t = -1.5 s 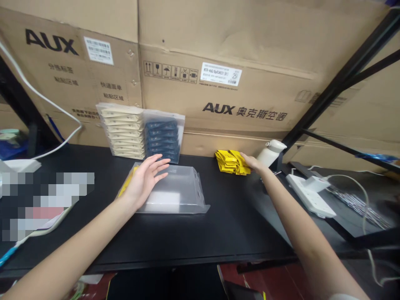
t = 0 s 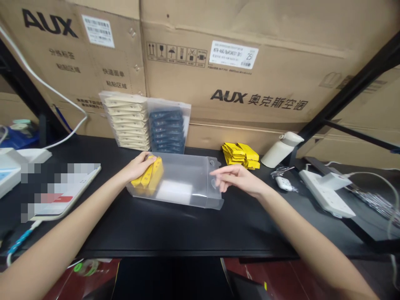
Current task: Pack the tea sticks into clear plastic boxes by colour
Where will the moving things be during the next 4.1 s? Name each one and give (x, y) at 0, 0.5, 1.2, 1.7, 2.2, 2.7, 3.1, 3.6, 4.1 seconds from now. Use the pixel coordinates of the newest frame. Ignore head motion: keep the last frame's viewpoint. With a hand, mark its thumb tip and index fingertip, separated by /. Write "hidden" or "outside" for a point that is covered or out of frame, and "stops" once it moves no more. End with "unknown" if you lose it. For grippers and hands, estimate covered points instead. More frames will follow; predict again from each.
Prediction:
clear plastic box: (175, 180) (177, 178) (195, 194) (194, 189) (201, 187) (161, 143) (158, 136) (158, 132) (155, 132)
bunch of yellow tea sticks: (148, 174) (151, 172) (162, 181) (163, 180) (204, 172) (236, 166) (221, 182) (220, 180) (218, 156)
left hand: (158, 157)/(155, 157) (158, 157)/(155, 154) (170, 161)/(167, 153) (163, 158)/(162, 144) (164, 154)/(166, 145) (123, 133)/(122, 129) (117, 133)/(116, 130) (113, 133)/(114, 130) (112, 133)/(114, 130)
right hand: (215, 177)/(209, 175) (209, 175)/(208, 189) (171, 191)/(171, 187) (156, 185)/(160, 158) unknown

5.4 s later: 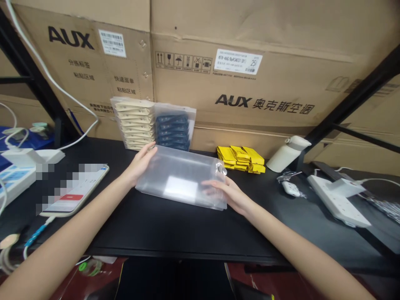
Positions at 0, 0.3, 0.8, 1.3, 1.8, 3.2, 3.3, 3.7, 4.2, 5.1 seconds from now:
clear plastic box: (181, 177) (186, 174) (136, 167) (76, 150) (90, 156) (92, 153) stops
clear plastic box: (174, 127) (174, 127) (174, 127) (174, 127) (174, 127) (195, 160) (189, 162) (186, 171) (185, 170) (199, 185)
bunch of dark blue tea sticks: (173, 121) (173, 121) (173, 121) (173, 121) (173, 121) (219, 155) (213, 158) (210, 175) (209, 173) (222, 191)
bunch of dark blue tea sticks: (173, 136) (173, 136) (173, 136) (173, 136) (173, 136) (192, 163) (186, 165) (184, 174) (183, 173) (191, 188)
bunch of dark blue tea sticks: (173, 147) (173, 147) (173, 147) (173, 147) (173, 147) (165, 170) (161, 170) (161, 175) (158, 173) (166, 184)
left hand: (156, 148)/(156, 142) (185, 192)/(190, 170) (132, 182)/(142, 166) (82, 155)/(84, 139) (81, 159)/(95, 147) (166, 152)/(170, 156) (162, 150)/(166, 156) (168, 155)/(167, 157) (165, 153)/(165, 156) (174, 165)/(173, 163)
right hand: (210, 181)/(210, 171) (213, 177)/(211, 173) (216, 172)/(206, 176) (217, 173)/(208, 176) (216, 174)/(209, 177) (216, 179)/(203, 169) (232, 170)/(209, 167) (221, 171)/(214, 169) (221, 170)/(225, 170) (200, 192)/(206, 170)

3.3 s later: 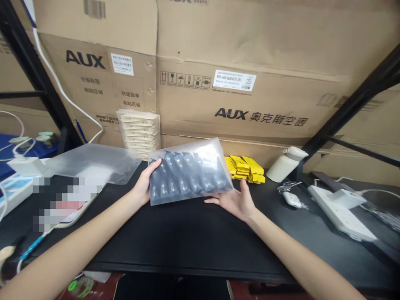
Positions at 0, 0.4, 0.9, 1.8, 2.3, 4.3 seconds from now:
clear plastic box: (189, 172) (187, 180) (186, 178) (201, 193) (204, 191) (169, 173)
bunch of dark blue tea sticks: (213, 168) (210, 185) (209, 183) (222, 201) (230, 198) (203, 195)
bunch of dark blue tea sticks: (187, 175) (186, 184) (184, 182) (193, 197) (193, 193) (168, 172)
bunch of dark blue tea sticks: (162, 180) (162, 185) (159, 182) (167, 193) (167, 188) (151, 178)
left hand: (163, 160)/(167, 165) (169, 164)/(168, 167) (166, 163)/(166, 166) (175, 175)/(173, 172) (172, 171)/(171, 169) (156, 160)/(148, 160)
right hand: (232, 180)/(209, 177) (221, 180)/(214, 179) (221, 180)/(225, 179) (200, 202)/(206, 179) (211, 194)/(214, 177) (214, 208)/(198, 180)

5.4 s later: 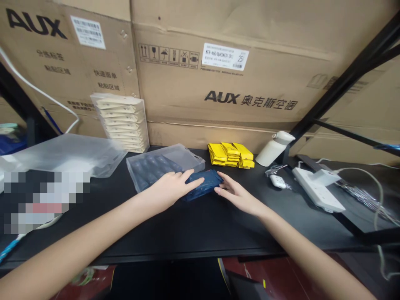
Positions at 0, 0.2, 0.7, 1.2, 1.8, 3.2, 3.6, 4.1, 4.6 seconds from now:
clear plastic box: (164, 167) (164, 167) (164, 167) (164, 167) (164, 167) (165, 193) (176, 185) (190, 194) (202, 201)
bunch of dark blue tea sticks: (202, 184) (199, 185) (202, 167) (207, 152) stops
bunch of dark blue tea sticks: (161, 167) (161, 167) (161, 167) (161, 167) (161, 167) (159, 195) (169, 183) (181, 192) (191, 206)
bunch of dark blue tea sticks: (143, 174) (143, 174) (143, 174) (143, 174) (143, 174) (130, 203) (144, 184) (157, 187) (164, 200)
left hand: (175, 189)/(200, 179) (191, 205)/(204, 176) (204, 186)/(203, 161) (209, 167)/(205, 146) (204, 167)/(205, 146) (140, 189)/(152, 161) (153, 173)/(148, 155) (171, 173)/(165, 159) (180, 180)/(177, 169)
right hand: (215, 187)/(213, 171) (209, 176)/(205, 166) (209, 164)/(208, 157) (223, 159)/(220, 160) (208, 173)/(206, 166) (208, 172)/(204, 171) (216, 179)/(209, 178) (196, 191)/(195, 197) (197, 198)/(191, 175)

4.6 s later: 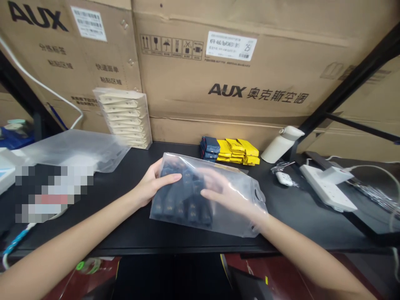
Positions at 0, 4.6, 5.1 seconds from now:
clear plastic box: (205, 195) (167, 147) (169, 160)
bunch of dark blue tea sticks: (166, 195) hidden (139, 164)
right hand: (199, 193)/(194, 171) (216, 155)/(214, 152) (207, 160)/(207, 161)

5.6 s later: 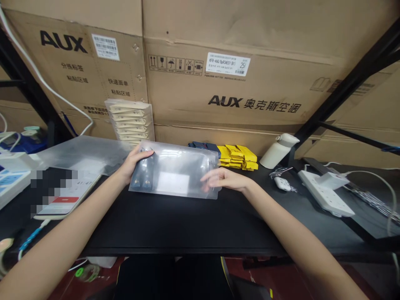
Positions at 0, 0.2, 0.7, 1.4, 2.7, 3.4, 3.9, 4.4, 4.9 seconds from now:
clear plastic box: (176, 170) (176, 175) (181, 180) (193, 185) (154, 137) (151, 129) (153, 129) (156, 130) (159, 155)
bunch of dark blue tea sticks: (143, 172) (144, 174) (146, 177) (158, 183) (212, 192) (190, 180) (185, 154) (184, 154) (184, 150)
left hand: (155, 152)/(153, 148) (156, 153)/(154, 144) (160, 156)/(159, 143) (167, 158)/(165, 145) (118, 133)/(125, 131) (112, 131)/(121, 128) (114, 130)/(122, 128) (115, 130)/(124, 126) (134, 135)/(126, 130)
right hand: (210, 186)/(200, 182) (210, 198)/(197, 192) (192, 205)/(181, 190) (152, 188)/(165, 172) (222, 211)/(217, 185) (200, 198)/(193, 180) (185, 164)/(183, 156) (185, 154)/(180, 141) (190, 151)/(193, 146)

